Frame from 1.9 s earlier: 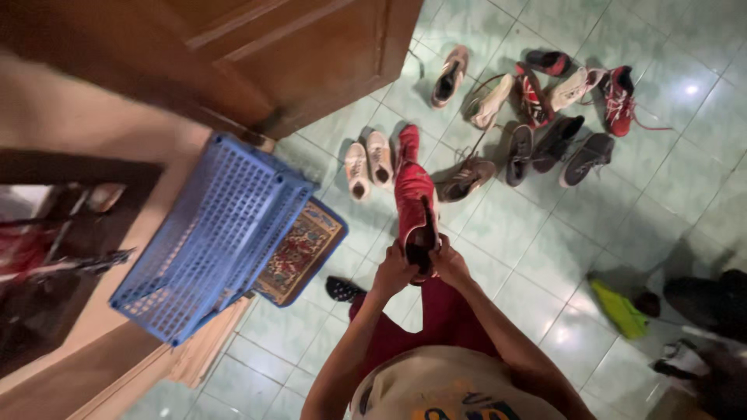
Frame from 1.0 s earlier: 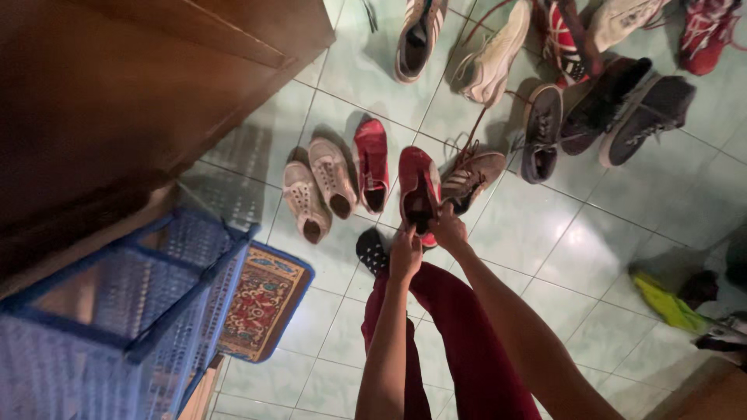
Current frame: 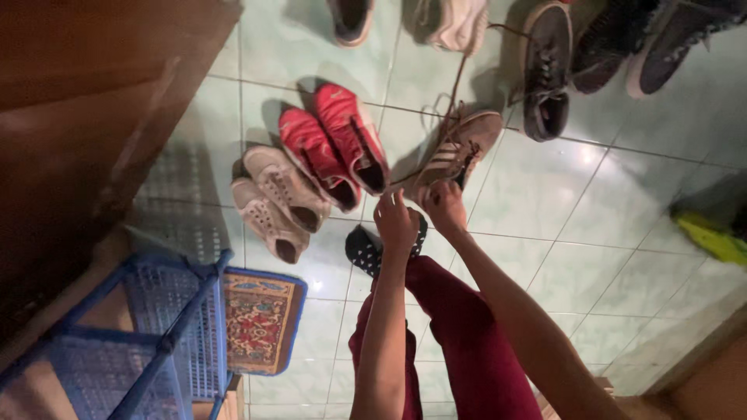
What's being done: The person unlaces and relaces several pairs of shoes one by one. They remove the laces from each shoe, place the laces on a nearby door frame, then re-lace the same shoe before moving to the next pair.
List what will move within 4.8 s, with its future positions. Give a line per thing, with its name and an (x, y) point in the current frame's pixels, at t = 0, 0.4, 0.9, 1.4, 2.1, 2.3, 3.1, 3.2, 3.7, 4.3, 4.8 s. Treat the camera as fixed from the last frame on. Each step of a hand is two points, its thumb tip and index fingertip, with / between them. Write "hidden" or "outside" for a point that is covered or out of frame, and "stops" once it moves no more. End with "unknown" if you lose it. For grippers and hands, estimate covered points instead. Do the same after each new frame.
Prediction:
brown sneaker with white stripes: (459, 155) (450, 166) (439, 180) (422, 247) outside outside outside outside outside outside outside
brown shoelace: (458, 138) (446, 147) (428, 151) (407, 210) (267, 408) outside outside outside outside outside outside
left hand: (410, 211)/(400, 190) (421, 210)/(415, 181) (410, 217)/(399, 196) (408, 260)/(384, 242) (318, 380)/(298, 361) outside outside outside outside outside outside
right hand: (430, 197)/(433, 187) (441, 203)/(462, 188) (447, 208)/(445, 201) (447, 251)/(443, 236) (384, 335)/(383, 317) outside outside outside outside outside outside

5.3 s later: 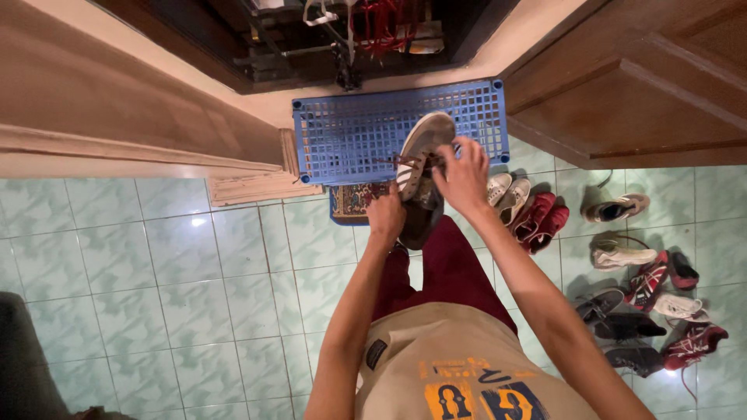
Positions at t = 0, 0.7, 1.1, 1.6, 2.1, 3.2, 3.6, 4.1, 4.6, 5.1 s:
brown sneaker with white stripes: (424, 178) (405, 171) (400, 165) (397, 165) (400, 166) (398, 162) (394, 161) (397, 160) (396, 162) (400, 166)
brown shoelace: (426, 163) (433, 151) (402, 146) (397, 148) (432, 154) (429, 147) (429, 151) (431, 144) (433, 147) (434, 149)
left hand: (396, 206)/(392, 186) (385, 184)/(382, 184) (387, 185)/(379, 179) (388, 179)/(377, 162) (389, 181)/(377, 164) (386, 167)/(384, 150) (388, 160)/(385, 152) (381, 158)/(379, 158) stops
right hand: (436, 170)/(442, 154) (494, 147)/(484, 146) (415, 157)/(417, 142) (400, 158)/(403, 160) (453, 152)/(449, 158) (414, 158)/(396, 144) (393, 155)/(392, 144) (394, 149)/(395, 145) (392, 155)/(397, 152) (420, 151)/(418, 154)

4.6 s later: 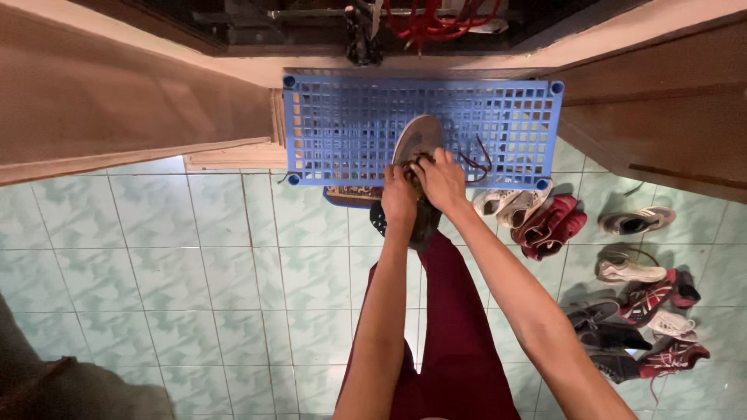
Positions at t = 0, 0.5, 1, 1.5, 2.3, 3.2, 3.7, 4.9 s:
left hand: (406, 178)/(400, 170) (406, 174)/(399, 172) (409, 175)/(396, 167) (409, 173)/(399, 171) (411, 174)/(399, 168) (408, 173)/(396, 168) (409, 173)/(399, 168) (411, 176)/(406, 156)
right hand: (416, 169)/(422, 165) (448, 164)/(445, 167) (420, 176)/(421, 175) (425, 175)/(432, 174) (429, 175)/(439, 181) (520, 172)/(512, 186) (420, 173)/(421, 162) (455, 181)/(474, 164)

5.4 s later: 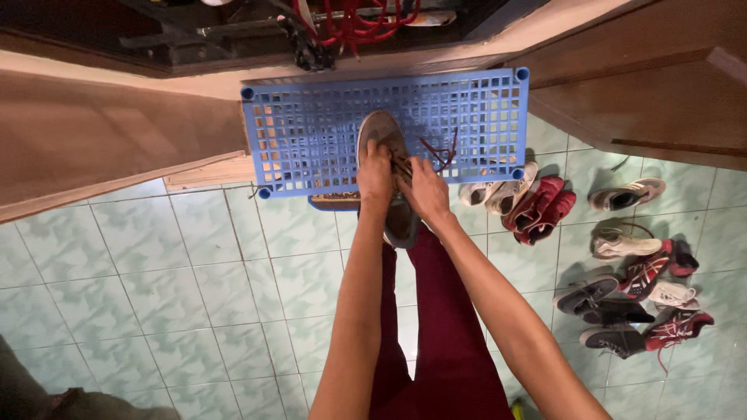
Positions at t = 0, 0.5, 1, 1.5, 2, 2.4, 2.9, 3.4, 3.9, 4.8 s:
brown shoelace: (434, 154) (435, 154) (431, 149) (433, 153) (421, 153) (411, 153) (406, 159) (407, 158) (421, 146) (438, 152)
left hand: (386, 161)/(384, 154) (391, 166)/(385, 157) (385, 160)/(386, 158) (412, 183)/(395, 156) (410, 180)/(390, 154) (410, 180)/(385, 153) (409, 179)/(385, 152) (409, 179)/(388, 155) (407, 179)/(385, 155) (399, 164)/(390, 154)
right hand: (398, 179)/(410, 161) (402, 173)/(398, 152) (401, 158)/(399, 153) (409, 155)/(411, 157) (417, 140)/(415, 146) (414, 123)/(401, 136) (395, 159)/(400, 165) (410, 148)/(396, 155) (457, 121)/(427, 110) (464, 160)/(469, 163)

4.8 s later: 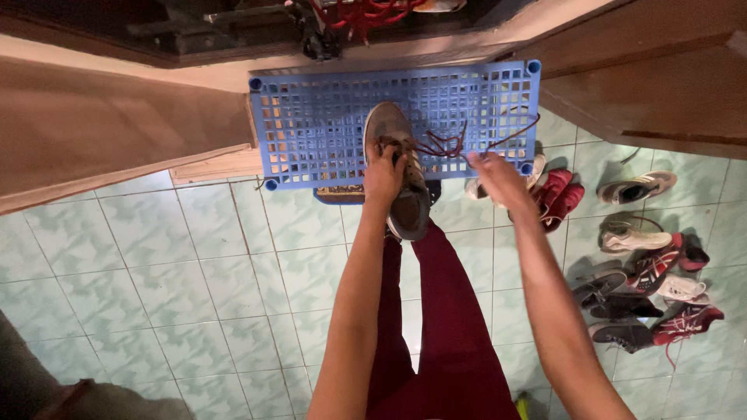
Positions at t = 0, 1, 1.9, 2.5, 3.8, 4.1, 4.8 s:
brown shoelace: (444, 146) (431, 133) (434, 135) (419, 143) (421, 139) (413, 139) (439, 145)
left hand: (405, 158)/(395, 147) (408, 156)/(401, 150) (404, 162)/(395, 147) (353, 191)/(352, 187) (367, 169)/(348, 151) (396, 174)/(379, 151) (413, 196)/(393, 154)
right hand: (470, 154)/(475, 157) (413, 158)/(428, 150) (414, 158)/(433, 146) (418, 156)/(434, 149) (417, 154)/(434, 142) (414, 143)/(424, 125) (401, 149)/(403, 142)

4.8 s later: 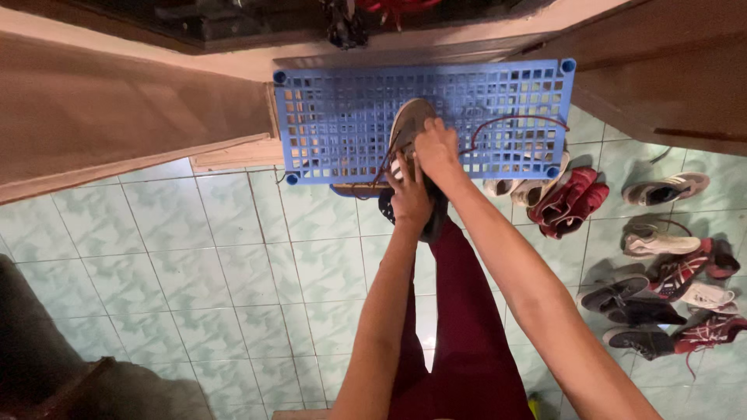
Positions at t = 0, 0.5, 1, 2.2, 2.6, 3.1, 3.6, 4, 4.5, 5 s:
brown shoelace: (461, 146) (463, 143) (464, 139) (467, 191) (466, 184) (444, 135) (441, 137) (438, 145) (455, 161) (459, 160)
left hand: (432, 197)/(413, 153) (421, 189)/(410, 152) (422, 188)/(411, 150) (434, 190)/(412, 150) (433, 190)/(411, 149) (423, 188)/(417, 150) (427, 187)/(412, 151) (431, 188)/(413, 151) (422, 181)/(407, 152) (416, 172)/(401, 150)
right hand: (422, 148)/(423, 141) (413, 154)/(420, 140) (416, 154)/(421, 157) (592, 294)/(577, 310) (599, 267)/(593, 285) (422, 162)/(443, 148) (424, 174)/(431, 183) (434, 206)/(442, 214) (486, 175)/(480, 194) (498, 170)/(482, 174)

